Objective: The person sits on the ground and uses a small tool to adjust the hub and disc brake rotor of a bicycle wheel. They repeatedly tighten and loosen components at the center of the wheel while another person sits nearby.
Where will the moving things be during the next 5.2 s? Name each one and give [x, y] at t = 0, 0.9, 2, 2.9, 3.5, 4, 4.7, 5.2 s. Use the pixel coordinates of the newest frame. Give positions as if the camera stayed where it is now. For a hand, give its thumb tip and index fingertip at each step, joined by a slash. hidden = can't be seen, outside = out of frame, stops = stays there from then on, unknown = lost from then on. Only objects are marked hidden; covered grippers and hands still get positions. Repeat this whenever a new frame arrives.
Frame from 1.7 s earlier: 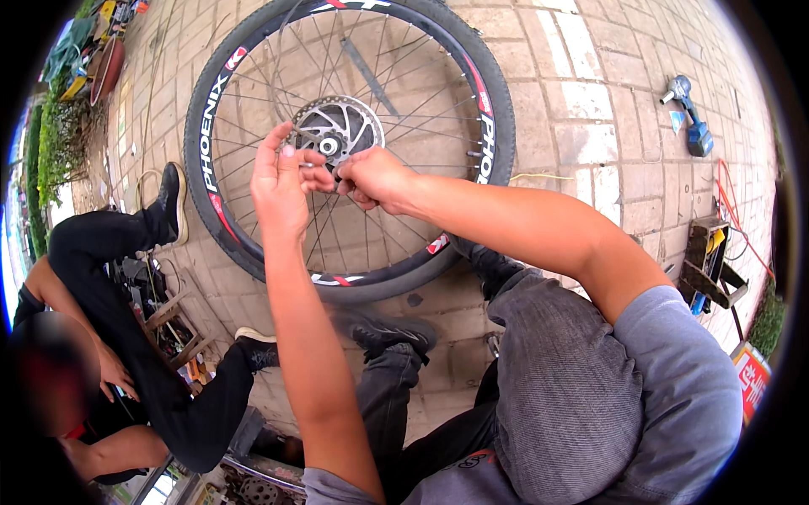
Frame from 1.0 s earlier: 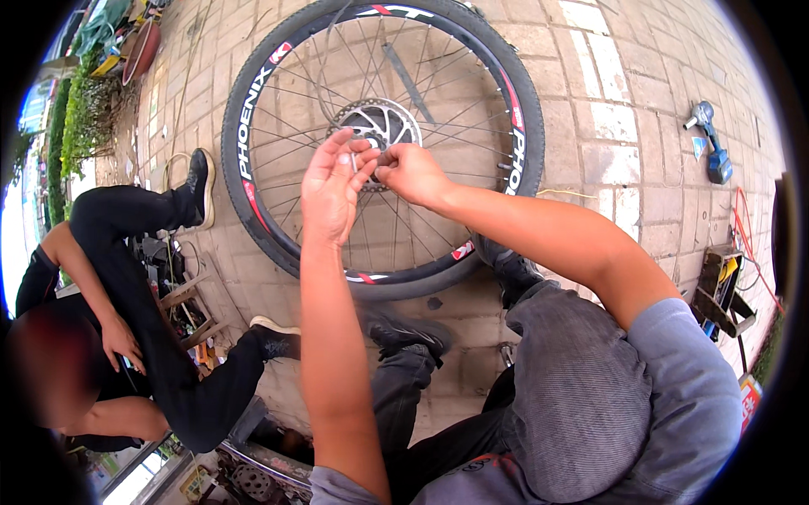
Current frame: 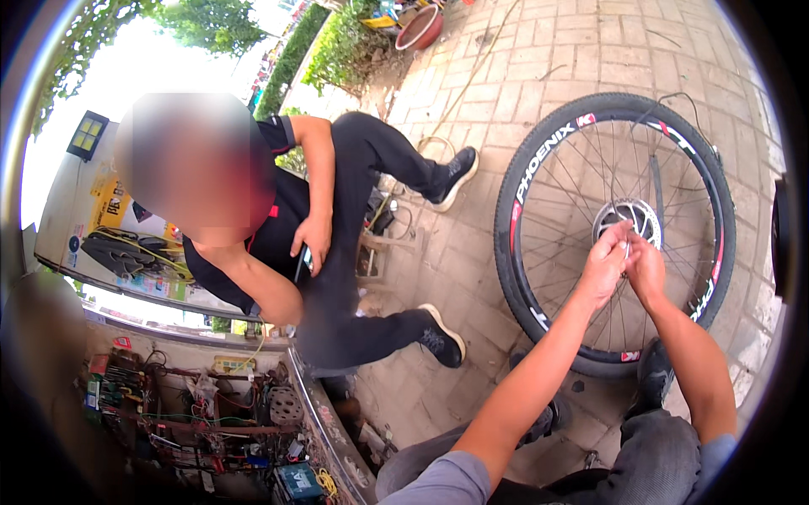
small thin metal tool: [627, 249] [615, 248] [645, 287] [603, 222] [605, 230] [614, 236] [626, 229] [625, 228]
left hand: [625, 237]/[630, 221] [622, 240]/[621, 241] [629, 270]/[633, 266] [599, 220]/[606, 219] [617, 233]/[613, 239] [606, 225]/[614, 226] [631, 232]/[633, 223] [625, 221]/[630, 213]
right hand: [624, 253]/[624, 248] [625, 251]/[632, 257] [717, 333]/[719, 337] [733, 333]/[735, 338] [729, 332]/[730, 338] [723, 328]/[724, 331] stops

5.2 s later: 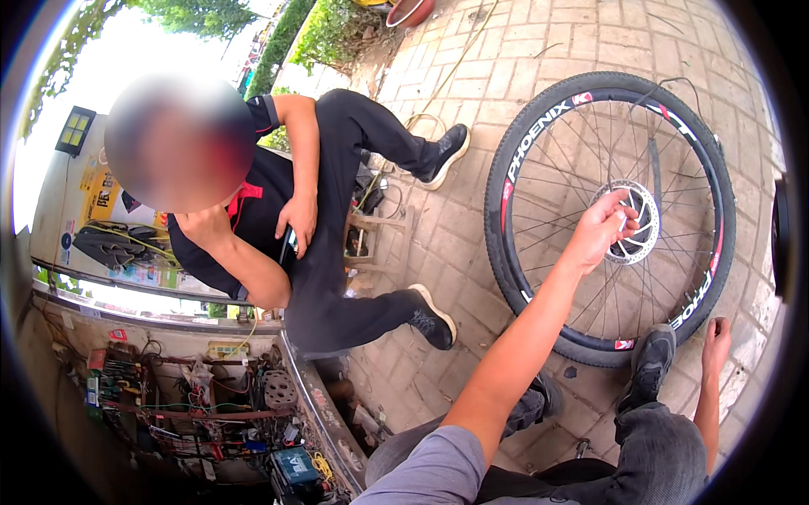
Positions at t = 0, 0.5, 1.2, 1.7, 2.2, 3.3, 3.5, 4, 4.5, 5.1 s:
small thin metal tool: [623, 212] [616, 210] [605, 208] [603, 206] [598, 207] [635, 215] [637, 217] [638, 212] [637, 219] [639, 211]
left hand: [623, 205]/[628, 196] [624, 211]/[625, 189] [610, 208]/[611, 192] [606, 204]/[612, 193] [607, 209]/[609, 206] [637, 215]/[635, 210] [638, 221]/[636, 214] [638, 211]/[644, 202] [638, 204]/[642, 198] [637, 215]/[637, 201]
right hand: [716, 320]/[715, 324] [714, 323]/[714, 326] [671, 240]/[675, 239] [620, 232]/[621, 220] [610, 223]/[609, 215] [736, 381]/[738, 382] [735, 376]/[737, 377] [738, 363]/[743, 364] [731, 306]/[737, 301] [645, 262]/[648, 242]

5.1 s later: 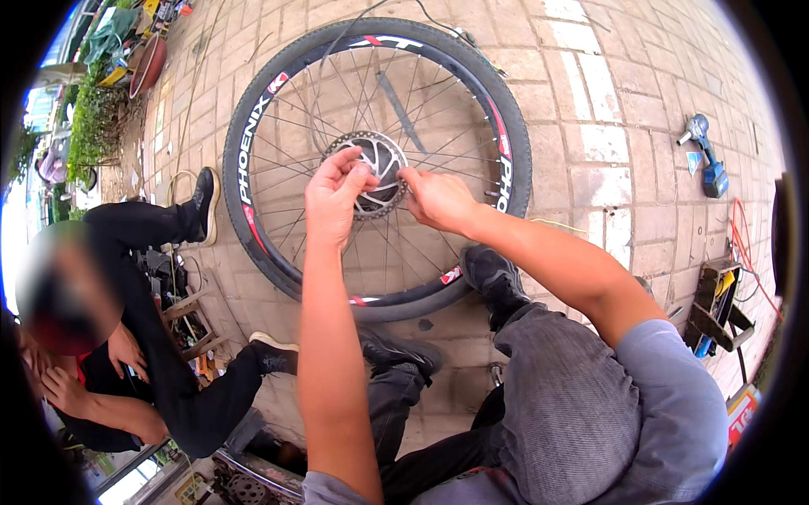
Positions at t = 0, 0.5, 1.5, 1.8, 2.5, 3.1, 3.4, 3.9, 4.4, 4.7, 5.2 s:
left hand: [360, 167]/[358, 152] [374, 171]/[368, 150] [371, 166]/[373, 151] [372, 164]/[373, 153] [367, 163]/[369, 146] [369, 164]/[370, 149] [363, 160]/[362, 149] [366, 161]/[367, 150] [371, 161]/[371, 153] [372, 166]/[371, 164] [375, 174]/[374, 165]
right hand: [412, 197]/[405, 177] [416, 208]/[406, 183] [421, 206]/[411, 180] [420, 204]/[409, 176] [419, 206]/[409, 177] [418, 207]/[409, 178] [418, 207]/[408, 179] [421, 205]/[412, 176] [417, 201]/[408, 178] [386, 172]/[383, 166] [390, 170]/[387, 165]

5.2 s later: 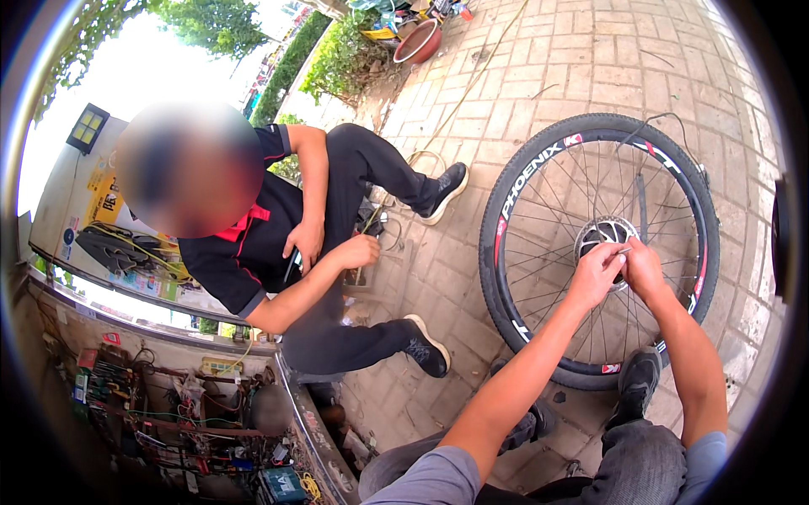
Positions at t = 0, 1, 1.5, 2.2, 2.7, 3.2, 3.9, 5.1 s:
small thin metal tool: [622, 251] [598, 261] [606, 227] [608, 234] [623, 241] [620, 240] [623, 232] [622, 230]
left hand: [622, 257]/[623, 250] [600, 267]/[604, 263] [608, 232]/[603, 226] [607, 238]/[605, 232] [629, 242]/[620, 253] [626, 245]/[624, 241] [625, 237]/[626, 230] [621, 232]/[621, 215]
right hand: [623, 260]/[623, 254] [730, 364]/[733, 364] [667, 287]/[670, 285] [650, 285]/[653, 283] [618, 290]/[620, 289] [600, 321]/[598, 308] [629, 286]/[635, 264] [631, 275]/[633, 258]

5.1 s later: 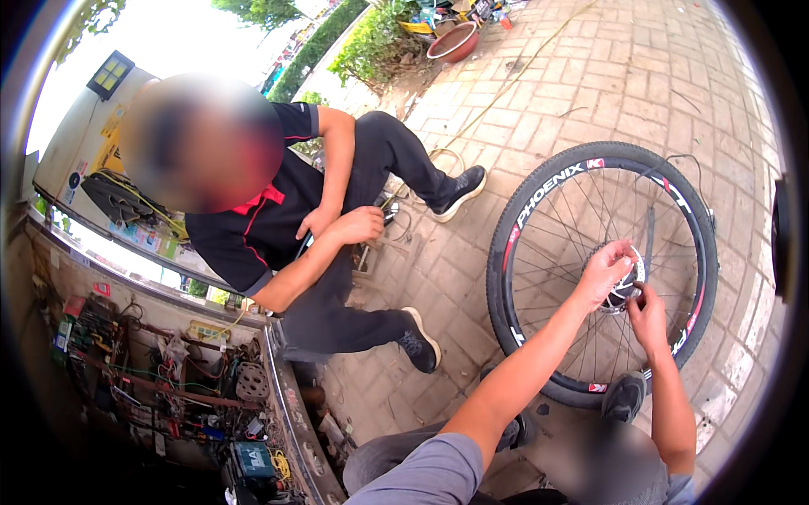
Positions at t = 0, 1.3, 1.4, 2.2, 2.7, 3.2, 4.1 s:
thin black cable: [666, 158] [666, 158] [666, 158] [666, 158] [666, 158] [667, 159] [705, 243]
small thin metal tool: [629, 256] [626, 253] [623, 251] [614, 253] [591, 252] [589, 251] hidden
left hand: [628, 258]/[630, 242] [628, 261]/[630, 252] [627, 254]/[631, 247] [610, 254]/[611, 239] [587, 248]/[587, 239] [585, 246]/[583, 240] [620, 275]/[616, 272]
right hand: [630, 300]/[635, 285] [623, 265]/[617, 259] [623, 265]/[618, 261] [641, 281]/[643, 274] [698, 401]/[704, 402] [611, 222]/[610, 231] [654, 268]/[647, 272]

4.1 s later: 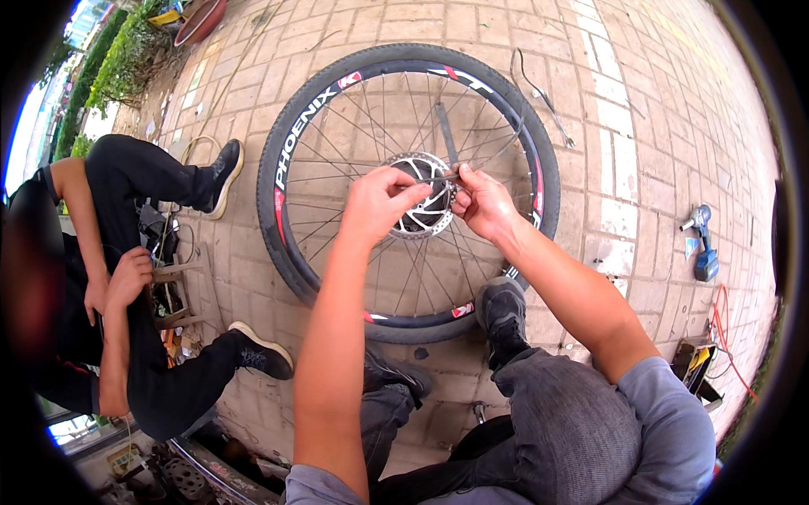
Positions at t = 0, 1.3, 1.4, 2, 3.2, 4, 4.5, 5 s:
thin black cable: [523, 116] [515, 119] [516, 120] [512, 116] [513, 121] [499, 109] stops
left hand: [420, 191]/[414, 188] [432, 185]/[421, 178] [430, 185]/[421, 177] [372, 194]/[369, 189] [389, 186]/[396, 181] [388, 184]/[394, 185] [412, 189]/[416, 186] [411, 186]/[391, 184]
right hand: [463, 164]/[456, 172] [459, 164]/[455, 173] [460, 164]/[455, 173] [458, 164]/[453, 171] [458, 162]/[454, 170] [453, 149]/[448, 158] [477, 154]/[469, 166] [451, 207]/[437, 204]

